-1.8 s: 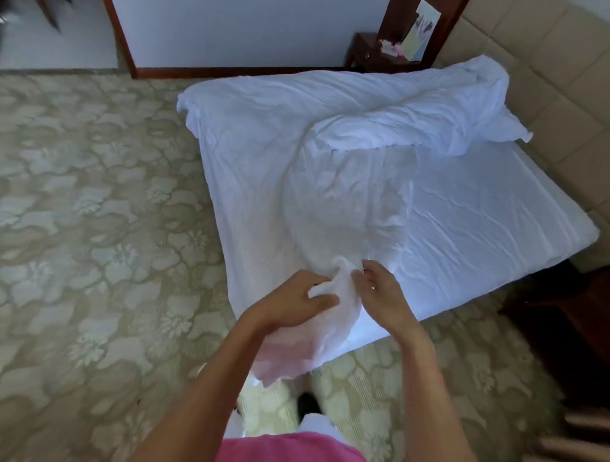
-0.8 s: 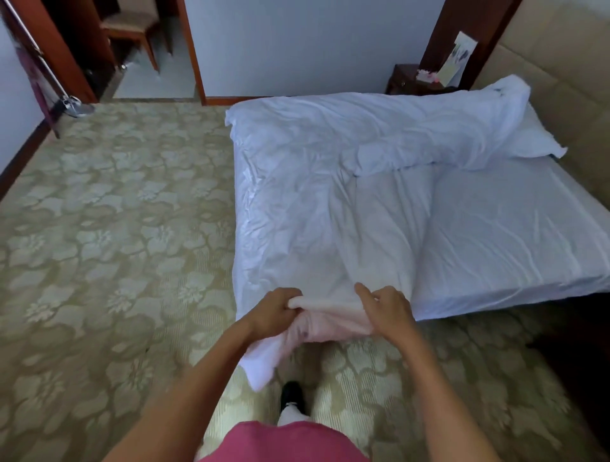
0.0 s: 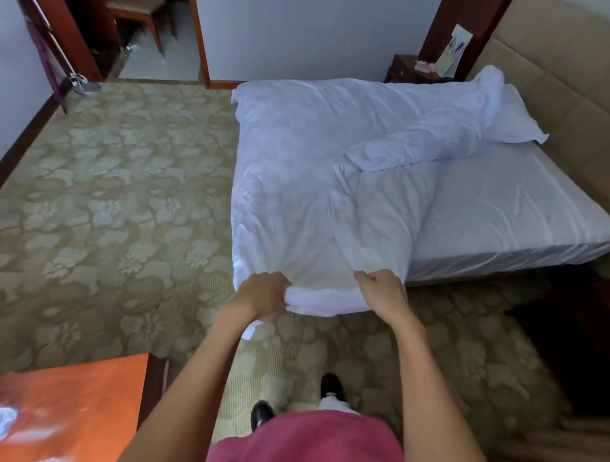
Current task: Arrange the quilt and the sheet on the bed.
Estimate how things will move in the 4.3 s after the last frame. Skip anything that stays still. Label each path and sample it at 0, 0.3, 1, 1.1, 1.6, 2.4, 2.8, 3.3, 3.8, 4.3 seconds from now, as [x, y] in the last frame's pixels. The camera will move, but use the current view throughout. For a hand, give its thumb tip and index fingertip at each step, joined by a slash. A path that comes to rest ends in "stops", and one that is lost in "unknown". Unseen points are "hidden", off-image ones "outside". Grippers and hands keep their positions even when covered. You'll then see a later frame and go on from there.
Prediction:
white quilt: [334, 167] [357, 170] [424, 166] [432, 165] [434, 164] [445, 127] [481, 134] [548, 142] [550, 137] [534, 130]
left hand: [275, 304]/[285, 298] [336, 312]/[316, 302] [422, 250]/[409, 241] [434, 257]/[434, 241] [469, 264]/[478, 266] [518, 219]/[516, 221] [541, 160]/[510, 177] [588, 193]/[594, 194] [590, 167]/[572, 178] [560, 189]/[535, 186]
right hand: [358, 272]/[368, 296] [376, 266]/[393, 291] [412, 281]/[423, 293] [439, 255]/[448, 267] [474, 240]/[458, 246] [498, 194]/[499, 203] [541, 180]/[532, 183] outside/[599, 204] outside/[595, 198] [603, 198]/[594, 195]

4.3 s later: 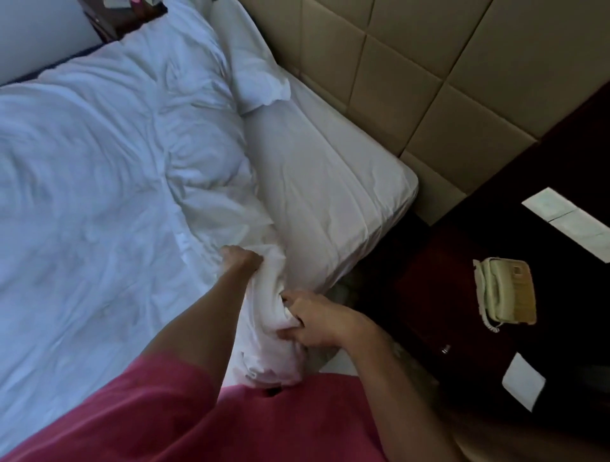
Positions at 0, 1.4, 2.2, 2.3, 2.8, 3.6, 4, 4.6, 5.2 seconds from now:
white quilt: [119, 219] [277, 181] [277, 185] [274, 187] [297, 164] [393, 131] [368, 141] [307, 144] [294, 127]
left hand: [268, 254]/[237, 257] [471, 217]/[470, 205] [405, 129]/[382, 133] [406, 133]/[387, 152] [442, 163]/[450, 153] [600, 145]/[573, 136] [550, 185]/[523, 146] [370, 165]/[376, 173] [427, 74]/[408, 93]
right hand: [278, 332]/[276, 309] [475, 127]/[440, 154] [411, 190]/[399, 196] [410, 195]/[397, 199] [427, 124]/[442, 115] outside [561, 131]/[566, 118] [533, 73]/[542, 60] [508, 48]/[501, 39]

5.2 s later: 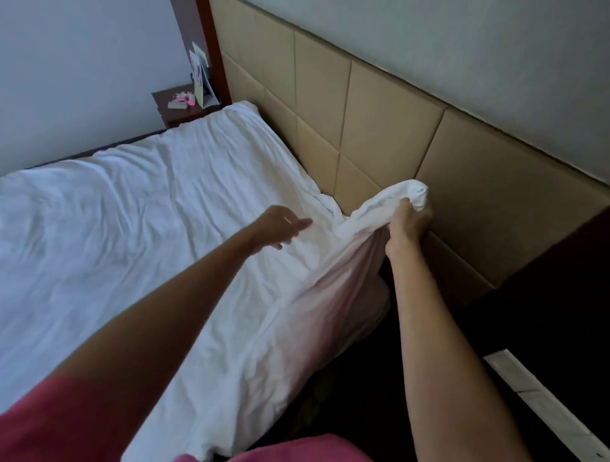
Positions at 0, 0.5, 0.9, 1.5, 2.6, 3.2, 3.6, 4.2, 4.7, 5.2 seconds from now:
white quilt: [162, 257] [189, 249] [163, 254] [122, 192] [185, 151] [132, 284] [132, 284] [132, 284] [49, 313] outside
left hand: [312, 221]/[300, 233] [265, 293]/[261, 292] [223, 259]/[236, 243] [190, 144]/[207, 142] [220, 141]/[224, 131] [198, 238]/[209, 240] [158, 327]/[168, 326] [86, 447]/[98, 435] [52, 415]/[71, 423] outside
right hand: [405, 205]/[405, 193] [424, 215]/[428, 202] [397, 203]/[405, 197] [386, 149]/[388, 153] [311, 116]/[324, 118] [280, 207]/[278, 209] [234, 274]/[231, 276] [125, 389]/[152, 374] [50, 361]/[64, 358] [2, 280]/[13, 292]

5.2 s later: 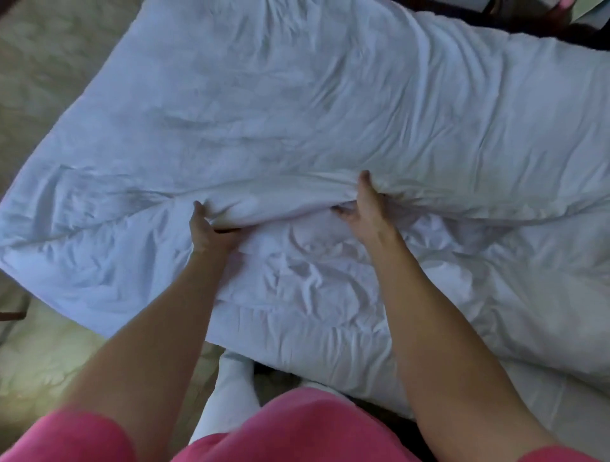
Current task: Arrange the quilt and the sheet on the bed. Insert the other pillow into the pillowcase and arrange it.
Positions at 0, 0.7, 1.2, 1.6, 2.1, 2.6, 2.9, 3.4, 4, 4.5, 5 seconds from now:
white quilt: [324, 162] [297, 105] [277, 123] [277, 123] [233, 138] [196, 112] [179, 84] [170, 63] [327, 135] stops
left hand: [205, 198]/[233, 200] [192, 7]/[193, 26] [189, 154]/[194, 157] [157, 214]/[163, 220] [111, 253]/[116, 257] [15, 134]/[46, 154] outside outside outside outside outside
right hand: [359, 171]/[346, 180] [358, 37]/[365, 52] [288, 164]/[286, 167] [259, 220]/[256, 220] [146, 223]/[179, 230] [42, 84]/[68, 92] outside/[32, 24] outside outside outside outside

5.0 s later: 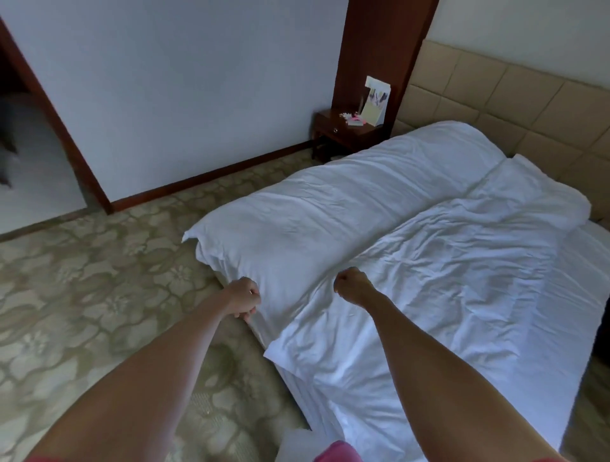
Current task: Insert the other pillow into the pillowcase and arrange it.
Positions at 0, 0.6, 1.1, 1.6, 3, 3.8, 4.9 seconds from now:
left hand: [253, 297]/[256, 306] [167, 214]/[170, 223] [170, 162]/[172, 168] [198, 116]/[198, 120] [330, 87]/[328, 89] [401, 93]/[399, 94] [492, 163]/[510, 160]
right hand: [341, 285]/[335, 290] [237, 216]/[232, 216] [222, 167]/[219, 169] [241, 121]/[239, 123] [344, 92]/[339, 92] [416, 103]/[412, 102] [482, 168]/[497, 172]

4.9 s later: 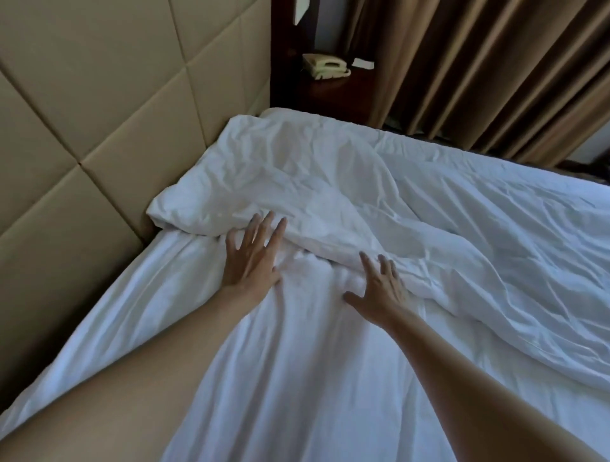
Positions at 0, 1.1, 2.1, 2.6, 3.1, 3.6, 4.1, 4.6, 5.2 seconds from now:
white quilt: [400, 314] [401, 355] [315, 358] [345, 398] [380, 429] outside outside outside outside
left hand: [275, 267]/[280, 220] [206, 324]/[214, 307] outside outside outside unknown
right hand: [345, 292]/[365, 249] [293, 383]/[328, 352] outside outside unknown

